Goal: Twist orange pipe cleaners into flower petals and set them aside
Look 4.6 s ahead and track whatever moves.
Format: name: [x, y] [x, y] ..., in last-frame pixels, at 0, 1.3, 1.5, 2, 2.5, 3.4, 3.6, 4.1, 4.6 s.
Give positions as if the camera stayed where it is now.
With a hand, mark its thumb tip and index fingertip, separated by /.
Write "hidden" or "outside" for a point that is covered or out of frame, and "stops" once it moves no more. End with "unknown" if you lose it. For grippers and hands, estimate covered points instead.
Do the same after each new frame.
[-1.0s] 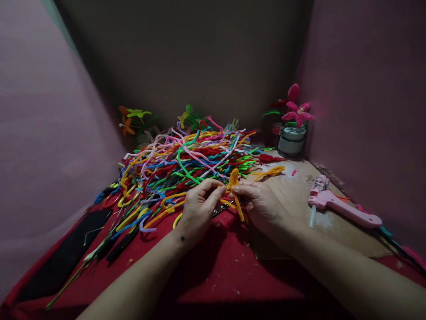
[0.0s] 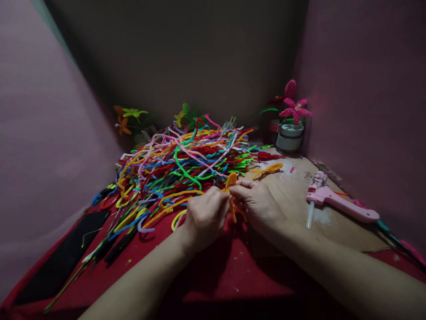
orange pipe-cleaner petal: [230, 187] [229, 190] [226, 191] [229, 192] [230, 191] [228, 206] [228, 207] [229, 194] [230, 194]
left hand: [229, 200]/[231, 203] [223, 183]/[223, 192] [221, 181]/[221, 192] [223, 186]/[222, 193] [221, 184]/[221, 193] [229, 193]/[231, 195] [228, 192]/[228, 197] [212, 174]/[217, 180] [230, 191]/[224, 197]
right hand: [230, 190]/[232, 192] [227, 190]/[226, 191] [225, 195]/[223, 190] [226, 193]/[225, 191] [225, 194]/[224, 194] [224, 208]/[231, 210] [224, 209]/[230, 213] [226, 196]/[229, 192] [232, 186]/[232, 190]

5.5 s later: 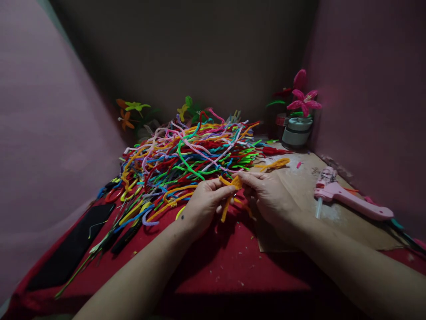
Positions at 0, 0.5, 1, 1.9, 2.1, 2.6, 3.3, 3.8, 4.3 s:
orange pipe-cleaner petal: [235, 185] [238, 189] [234, 185] [233, 184] [235, 184] [234, 184] [229, 196] [231, 192] [234, 187]
left hand: [238, 187]/[239, 193] [240, 190]/[236, 200] [233, 182]/[231, 195] [230, 179]/[230, 188] [232, 181]/[231, 187] [235, 187]/[232, 192] [234, 188]/[234, 190] [235, 186]/[234, 187] [232, 192]/[233, 192]
right hand: [239, 174]/[240, 184] [238, 174]/[247, 186] [236, 178]/[234, 183] [234, 185]/[233, 185] [234, 184]/[233, 183] [234, 185]/[235, 183] [226, 199]/[230, 202] [227, 198]/[230, 200] [231, 190]/[237, 197]

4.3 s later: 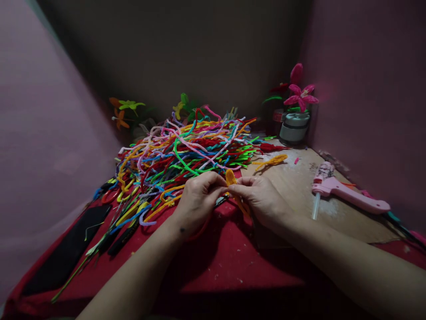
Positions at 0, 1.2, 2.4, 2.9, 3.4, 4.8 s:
red-handled cutting pliers: [209, 214] [202, 216] [187, 211] [201, 213] [214, 214] [196, 219]
left hand: [229, 189]/[230, 190] [197, 215]/[196, 219] [187, 210]/[196, 191] unknown
right hand: [228, 188]/[234, 194] [235, 181]/[240, 186] [237, 181]/[241, 178] [232, 193]/[233, 187] [230, 195]/[229, 192] [231, 182]/[232, 184]

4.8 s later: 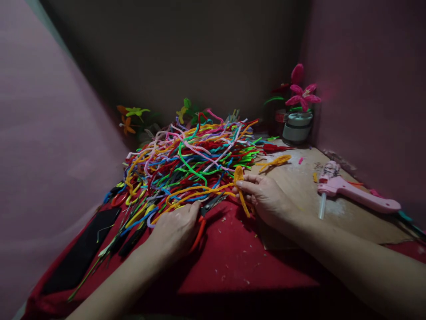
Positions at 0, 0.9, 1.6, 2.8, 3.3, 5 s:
orange pipe-cleaner petal: [239, 183] [231, 194] [231, 195] [234, 188] [236, 195] [278, 173]
left hand: [196, 222]/[198, 213] [229, 187]/[230, 194] [227, 188]/[229, 197] [240, 199]/[239, 208] [241, 203]/[235, 212] [221, 177]/[223, 181]
right hand: [235, 184]/[236, 185] [228, 203]/[231, 206] [226, 203]/[233, 215] [231, 189]/[230, 194] [235, 181]/[231, 185] unknown

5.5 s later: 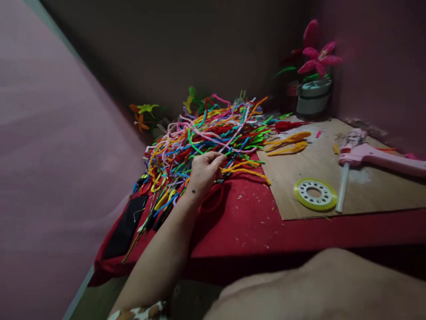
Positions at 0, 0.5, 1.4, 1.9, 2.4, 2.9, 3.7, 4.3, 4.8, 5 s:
long orange pipe cleaner: [241, 164] [241, 164] [234, 158] [247, 161] [243, 159] [247, 157] [258, 156] [264, 156] [259, 160] [267, 154]
left hand: [224, 157]/[225, 161] [215, 159]/[218, 158] [222, 165]/[224, 170] [239, 172]/[239, 180] [228, 171]/[226, 178] [235, 169]/[232, 178] [241, 172]/[242, 181] [245, 176]/[245, 186] [241, 180]/[246, 186] [242, 179]/[245, 188]

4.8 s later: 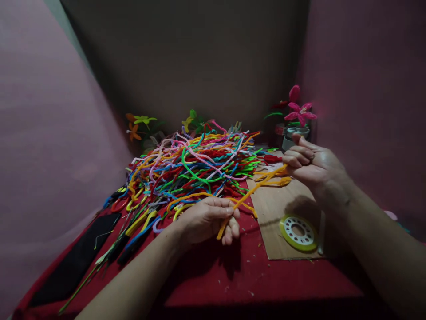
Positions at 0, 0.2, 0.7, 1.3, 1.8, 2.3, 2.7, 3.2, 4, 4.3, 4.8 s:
long orange pipe cleaner: [252, 190] [260, 186] [276, 190] [251, 166] [237, 167] [231, 188] [234, 197] [237, 184] [226, 183] [219, 178] [217, 180]
left hand: [235, 212]/[239, 219] [236, 211]/[237, 221] [246, 225]/[237, 242] [223, 194]/[223, 205] [200, 186]/[199, 159] [231, 191]/[234, 189] [233, 196]/[233, 194] [242, 207]/[245, 203] [237, 201]/[239, 205] [232, 197]/[234, 197] [232, 195]/[232, 202]
right hand: [296, 143]/[301, 136] [301, 142]/[309, 132] [320, 130]/[334, 123] [266, 152]/[262, 150] [254, 162]/[253, 163] [244, 178]/[243, 172] [234, 198]/[233, 191] [237, 216]/[228, 212] [232, 213]/[223, 211] [231, 209]/[223, 208] [232, 209]/[227, 209]

